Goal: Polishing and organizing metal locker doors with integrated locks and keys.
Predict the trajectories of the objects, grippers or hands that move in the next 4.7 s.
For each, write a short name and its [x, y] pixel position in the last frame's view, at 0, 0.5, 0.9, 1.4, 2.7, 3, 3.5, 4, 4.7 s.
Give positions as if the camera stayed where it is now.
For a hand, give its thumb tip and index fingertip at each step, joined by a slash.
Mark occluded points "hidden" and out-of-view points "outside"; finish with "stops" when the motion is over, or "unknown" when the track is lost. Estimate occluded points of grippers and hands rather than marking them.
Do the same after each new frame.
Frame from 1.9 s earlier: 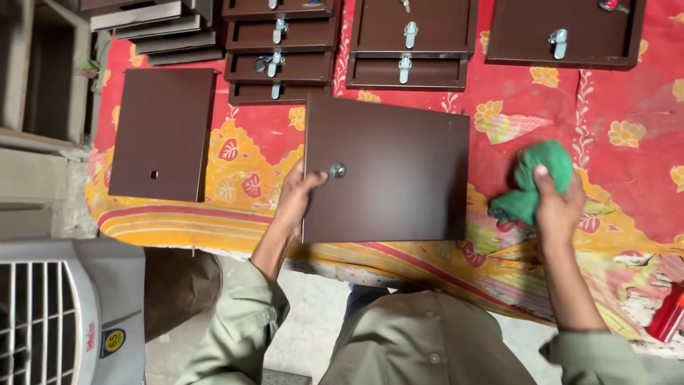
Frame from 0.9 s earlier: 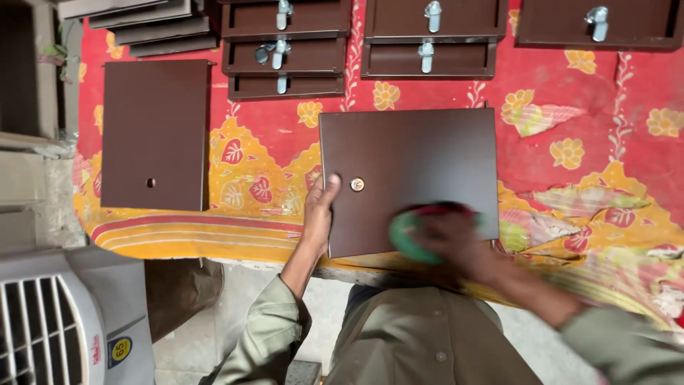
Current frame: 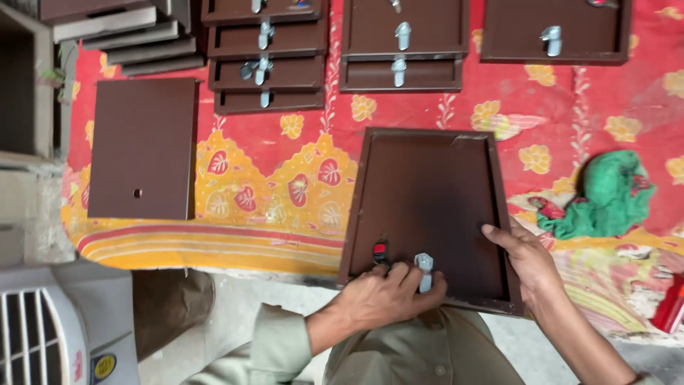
brown locker door with lock: [431, 214] [432, 196] [481, 154] outside outside stops
brown locker door with lock: [405, 24] [405, 24] [405, 24] [405, 24] outside outside [379, 60] [392, 206] [377, 205]
green polishing cloth: [601, 198] [601, 198] [601, 198] [601, 198] [601, 198] [601, 198] [601, 198] [601, 198] [541, 210]
red and blue key bunch: [381, 252] [381, 228] [405, 191] outside outside stops
red, blue and black key bunch: [395, 5] [395, 5] [395, 5] [395, 5] [395, 5] [395, 5] [394, 75] [391, 229] [391, 229]
left hand: [414, 281]/[433, 273] [375, 236]/[356, 227] [406, 201]/[389, 198] outside [334, 32]/[326, 16] [341, 20]/[330, 15] [344, 134]/[330, 126] [350, 237]/[333, 216] [376, 194]/[370, 161]
right hand: [485, 224]/[479, 211] [472, 223]/[495, 210] [545, 180]/[567, 179] outside [429, 12]/outside [451, 13]/[463, 4] [469, 123]/[487, 107] [460, 235]/[477, 220] [536, 199]/[549, 176]

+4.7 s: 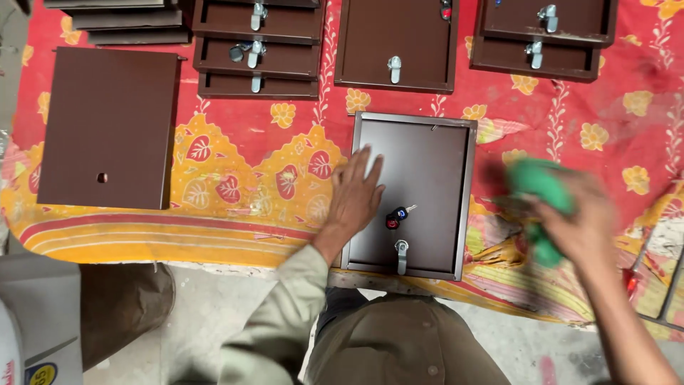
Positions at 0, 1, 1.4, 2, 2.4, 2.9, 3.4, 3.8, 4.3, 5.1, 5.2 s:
brown locker door with lock: [411, 196] [408, 204] [408, 206] [412, 199] [415, 198] [414, 195] [410, 192] [420, 190] [432, 58] [421, 48] [425, 41]
green polishing cloth: [542, 201] [395, 129] [469, 136] [446, 178] [468, 243] [371, 245] [547, 203] [550, 196] [558, 197] [477, 114] [365, 147]
left hand: [382, 190]/[377, 157] [370, 179]/[379, 163] [366, 179]/[378, 163] [366, 173]/[375, 154] [364, 174]/[373, 148] [353, 173]/[359, 143] [394, 271]/[410, 234] [405, 264]/[429, 237] [456, 22]/outside outside outside
right hand: [539, 191]/[550, 170] [430, 146]/[399, 130] [489, 150]/[457, 130] [455, 189]/[452, 164] [454, 233]/[462, 220] [392, 254]/[367, 240] [538, 220]/[554, 192] [533, 213]/[554, 192] [547, 203]/[565, 188] [456, 126]/[493, 113] [382, 157]/[381, 122]

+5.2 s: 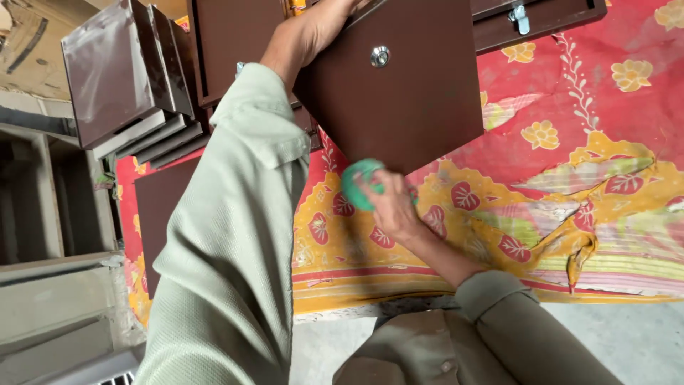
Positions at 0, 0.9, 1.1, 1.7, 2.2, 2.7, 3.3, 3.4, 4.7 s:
brown locker door with lock: [395, 80] [384, 99] [364, 136] [424, 104] [457, 111] outside outside outside outside
brown locker door with lock: [336, 12] [336, 12] [336, 12] [336, 12] [336, 12] [336, 12] [336, 12] [336, 12] [313, 49]
green polishing cloth: [367, 184] outside [362, 55] [333, 148] [618, 148] [631, 156] [631, 156] [631, 156] [632, 205]
left hand: outside/[382, 24] [383, 38]/[392, 50] [364, 103]/[382, 67] [421, 35]/[430, 77] [398, 156]/[410, 108] outside outside outside [378, 129]/[384, 114]
right hand: [388, 188]/[376, 158] [475, 7]/outside [380, 93]/[357, 49] [337, 181]/[314, 161] [620, 163]/[652, 126] outside/[678, 9] outside outside [607, 215]/[676, 191]

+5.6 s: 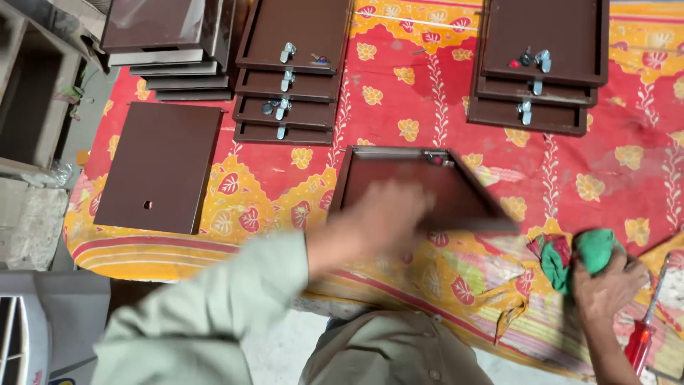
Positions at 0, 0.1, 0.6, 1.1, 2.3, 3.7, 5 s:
brown locker door with lock: [422, 190] [443, 147] [404, 64] [408, 51] [401, 209] [404, 210] [418, 58]
green polishing cloth: [579, 257] [589, 258] [474, 68] [445, 82] [580, 298] [503, 214] [503, 214]
black and red key bunch: [438, 159] hidden hidden hidden [440, 152] [430, 179] [415, 52]
left hand: [411, 241]/[419, 207] [420, 166]/[424, 151] [443, 10]/[425, 17] outside/[425, 5] [389, 281]/[400, 259] [414, 199]/[424, 184] [364, 92]/[361, 88]
right hand: [579, 262]/[616, 258] [589, 259]/[613, 257] [452, 69]/[505, 65] [435, 79]/[472, 73] [598, 278]/[583, 273] [518, 209]/[560, 189] [457, 94]/[467, 91]

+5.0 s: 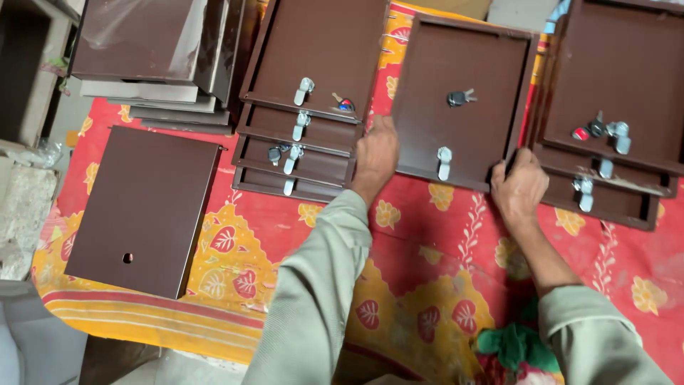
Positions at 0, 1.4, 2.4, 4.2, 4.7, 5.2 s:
brown locker door with lock: [462, 102] [454, 88] [452, 77] [460, 135] stops
brown locker door with lock: [317, 53] [317, 53] [317, 53] [293, 34] [336, 172] [409, 297]
black and red key bunch: [460, 98] [474, 21] [470, 13] [439, 50] [439, 50] hidden
blue and red key bunch: [343, 104] [343, 104] [343, 104] [311, 104] [362, 241] outside
left hand: [386, 135]/[384, 130] [419, 133]/[450, 103] [418, 123]/[446, 98] [290, 133]/[299, 113] [315, 279]/[320, 275] outside
right hand: [503, 161]/[516, 161] [436, 127]/[442, 115] [430, 124]/[436, 107] [436, 372]/[436, 349] [377, 181]/[389, 196] [456, 331]/[466, 348]

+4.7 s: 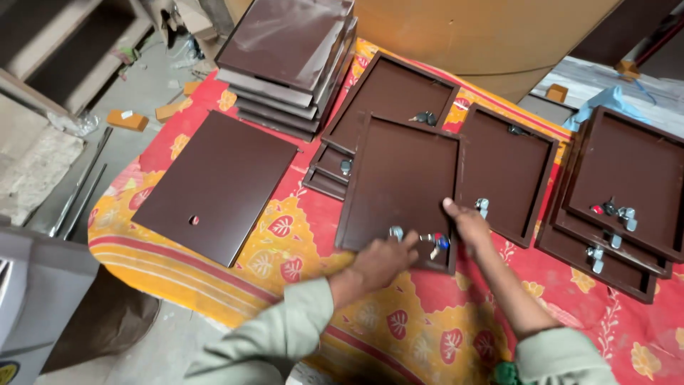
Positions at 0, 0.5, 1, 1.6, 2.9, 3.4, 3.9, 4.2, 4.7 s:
brown locker door with lock: [403, 192] [452, 322] [469, 346] [472, 340] [477, 345] [470, 344] [472, 339] [488, 349] [562, 316]
green polishing cloth: [504, 374] [504, 374] outside outside [525, 365] [558, 372] outside outside outside
blue and red key bunch: [437, 243] outside outside hidden hidden hidden hidden hidden hidden
left hand: [398, 263]/[404, 260] outside outside outside outside outside outside outside [623, 317]/[644, 302]
right hand: [448, 203]/[446, 220] [489, 343]/[492, 363] [570, 383]/[608, 379] [520, 372]/[532, 334] [489, 340]/[489, 302] [531, 335]/[519, 298] outside outside outside

